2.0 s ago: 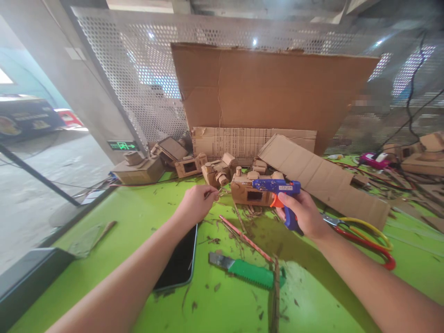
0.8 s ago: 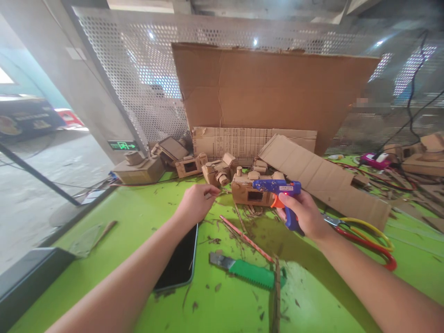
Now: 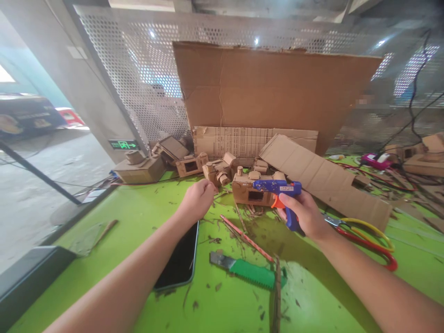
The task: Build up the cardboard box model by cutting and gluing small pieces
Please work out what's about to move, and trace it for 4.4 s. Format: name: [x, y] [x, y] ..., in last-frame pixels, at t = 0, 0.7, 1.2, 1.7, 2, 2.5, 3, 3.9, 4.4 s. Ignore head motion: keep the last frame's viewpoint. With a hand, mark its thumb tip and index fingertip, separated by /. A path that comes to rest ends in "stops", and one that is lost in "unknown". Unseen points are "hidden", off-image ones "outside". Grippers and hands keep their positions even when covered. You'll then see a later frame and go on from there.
small cardboard piece: hidden hidden hidden hidden hidden hidden hidden [226, 187] [218, 181]
left hand: [210, 188]/[215, 193] [218, 187]/[217, 197] [222, 189]/[215, 197] [221, 191]/[220, 201] [216, 188]/[217, 196] [227, 190]/[215, 202] [221, 191]/[220, 197] [227, 188]/[226, 183] [219, 187]/[226, 172]

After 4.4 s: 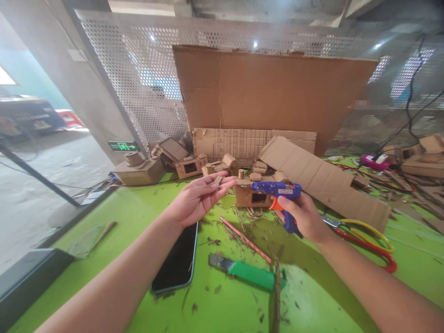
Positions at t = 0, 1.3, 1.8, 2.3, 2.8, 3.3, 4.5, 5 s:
blue hot glue gun: [281, 193] [281, 194] [286, 186] [279, 199] [272, 206] [277, 203] [273, 207] [274, 208]
small cardboard piece: [217, 182] [222, 199] [235, 198] [239, 191] [240, 196] stops
left hand: [218, 188]/[226, 173] [229, 182]/[227, 200] [238, 194]/[234, 191] [237, 193]/[232, 190] [238, 197]/[238, 195] stops
right hand: [278, 198]/[280, 207] [277, 200]/[278, 205] [284, 194]/[275, 194] [271, 209]/[269, 208] [267, 214]/[277, 219] [268, 212]/[282, 219] [266, 217]/[274, 223] [266, 216]/[277, 222]

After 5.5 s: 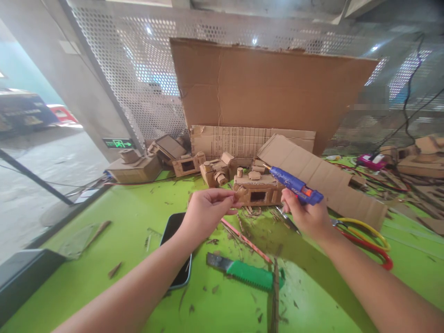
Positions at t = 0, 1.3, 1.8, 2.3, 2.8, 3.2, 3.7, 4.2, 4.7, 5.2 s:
blue hot glue gun: hidden [287, 196] [289, 195] [288, 194] [308, 176] [300, 176] [295, 183] [291, 190] stops
cardboard camera-shaped box model: [259, 191] [259, 191] [259, 191] [259, 191] [259, 191] [258, 193] [253, 193] [250, 195] stops
small cardboard piece: [243, 196] [257, 213] [259, 213] [262, 217] [255, 206] [247, 194] [244, 196] stops
left hand: [239, 198]/[238, 197] [251, 221]/[251, 220] [262, 218]/[259, 220] [266, 229]/[263, 232] [257, 217]/[252, 215] [241, 204]/[242, 197] [236, 200]/[240, 194] [237, 202]/[242, 198] [234, 203]/[243, 198] [237, 210]/[248, 202]

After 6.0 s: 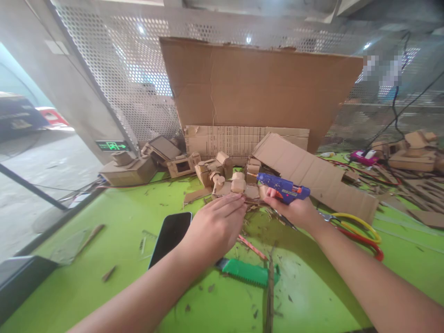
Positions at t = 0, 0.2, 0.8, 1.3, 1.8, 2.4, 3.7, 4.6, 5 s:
blue hot glue gun: [284, 188] [284, 187] [282, 190] [282, 191] [281, 197] [279, 197] [283, 198] [284, 197] [291, 179]
cardboard camera-shaped box model: [241, 192] [241, 192] [241, 194] [240, 194] [238, 196] [238, 197] [240, 196] [242, 195] [251, 190]
left hand: [241, 218]/[249, 209] [234, 204]/[231, 199] [236, 196]/[222, 185] [235, 194]/[223, 188] [242, 201]/[223, 189] [243, 203]/[222, 188] [240, 199]/[229, 190] [241, 201]/[227, 187] [238, 206]/[233, 185]
right hand: [266, 198]/[272, 198] [266, 197]/[272, 197] [266, 199]/[270, 199] [266, 200]/[271, 200] [264, 205]/[271, 205] [263, 208]/[270, 208] [264, 205]/[269, 203] [267, 202]/[271, 202] [276, 186]/[280, 187]

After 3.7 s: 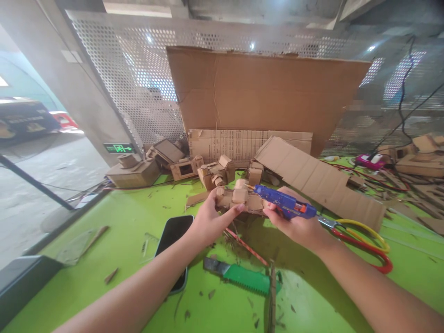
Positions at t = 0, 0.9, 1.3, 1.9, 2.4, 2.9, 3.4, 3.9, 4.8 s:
blue hot glue gun: [285, 203] [286, 202] [293, 184] [285, 192] [298, 225] [317, 259] [321, 272] stops
cardboard camera-shaped box model: [242, 200] [243, 199] [253, 194] [253, 193] [253, 193] [253, 193] [253, 193] [254, 194] [255, 190]
left hand: [241, 203]/[231, 194] [243, 205]/[229, 190] [240, 210]/[235, 189] [207, 201]/[207, 201] [202, 199]/[204, 196] [207, 199]/[210, 195] [216, 200]/[221, 194] [220, 205]/[225, 203] [222, 204]/[223, 206]
right hand: [266, 209]/[272, 208] [269, 206]/[273, 207] [279, 190]/[282, 191] [278, 196]/[277, 193] [309, 228]/[293, 221] [332, 272]/[308, 249] [339, 265]/[311, 253] [274, 194]/[271, 184] [275, 182]/[274, 179]

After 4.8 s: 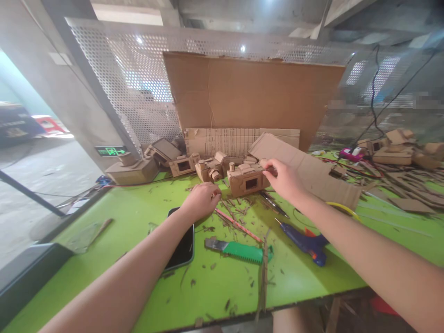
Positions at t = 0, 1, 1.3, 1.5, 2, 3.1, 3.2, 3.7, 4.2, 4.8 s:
cardboard camera-shaped box model: [248, 180] [256, 180] [254, 162] [245, 181] [235, 183] [230, 168] [233, 172] [237, 181] [235, 177] [235, 177]
small cardboard scrap: hidden hidden hidden hidden hidden hidden hidden [261, 182] [255, 184] [242, 193]
left hand: [219, 195]/[220, 198] [210, 189]/[213, 190] [206, 186]/[207, 190] [214, 184]/[213, 188] [225, 192]/[213, 183] [217, 174]/[211, 172] [220, 177]/[213, 175] [227, 188]/[217, 185] [224, 184]/[210, 183] [247, 196]/[243, 196]
right hand: [266, 172]/[265, 170] [277, 175]/[273, 171] [276, 167]/[276, 163] [267, 176]/[263, 171] [267, 178]/[258, 169] [270, 191]/[261, 191] [268, 187]/[264, 188] [266, 181]/[262, 183] [258, 186]/[256, 184] [243, 192]/[245, 191]

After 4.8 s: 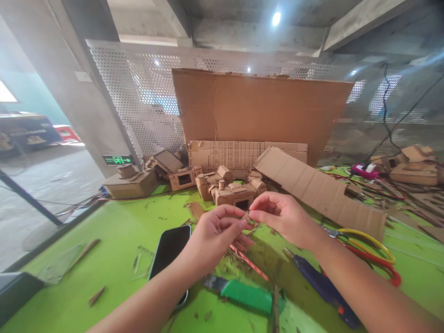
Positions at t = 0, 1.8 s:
red and yellow scissors: [361, 250] [335, 202]
left hand: [254, 223]/[248, 221] [246, 215]/[242, 216]
right hand: [248, 217]/[251, 215] [332, 213]/[327, 188]

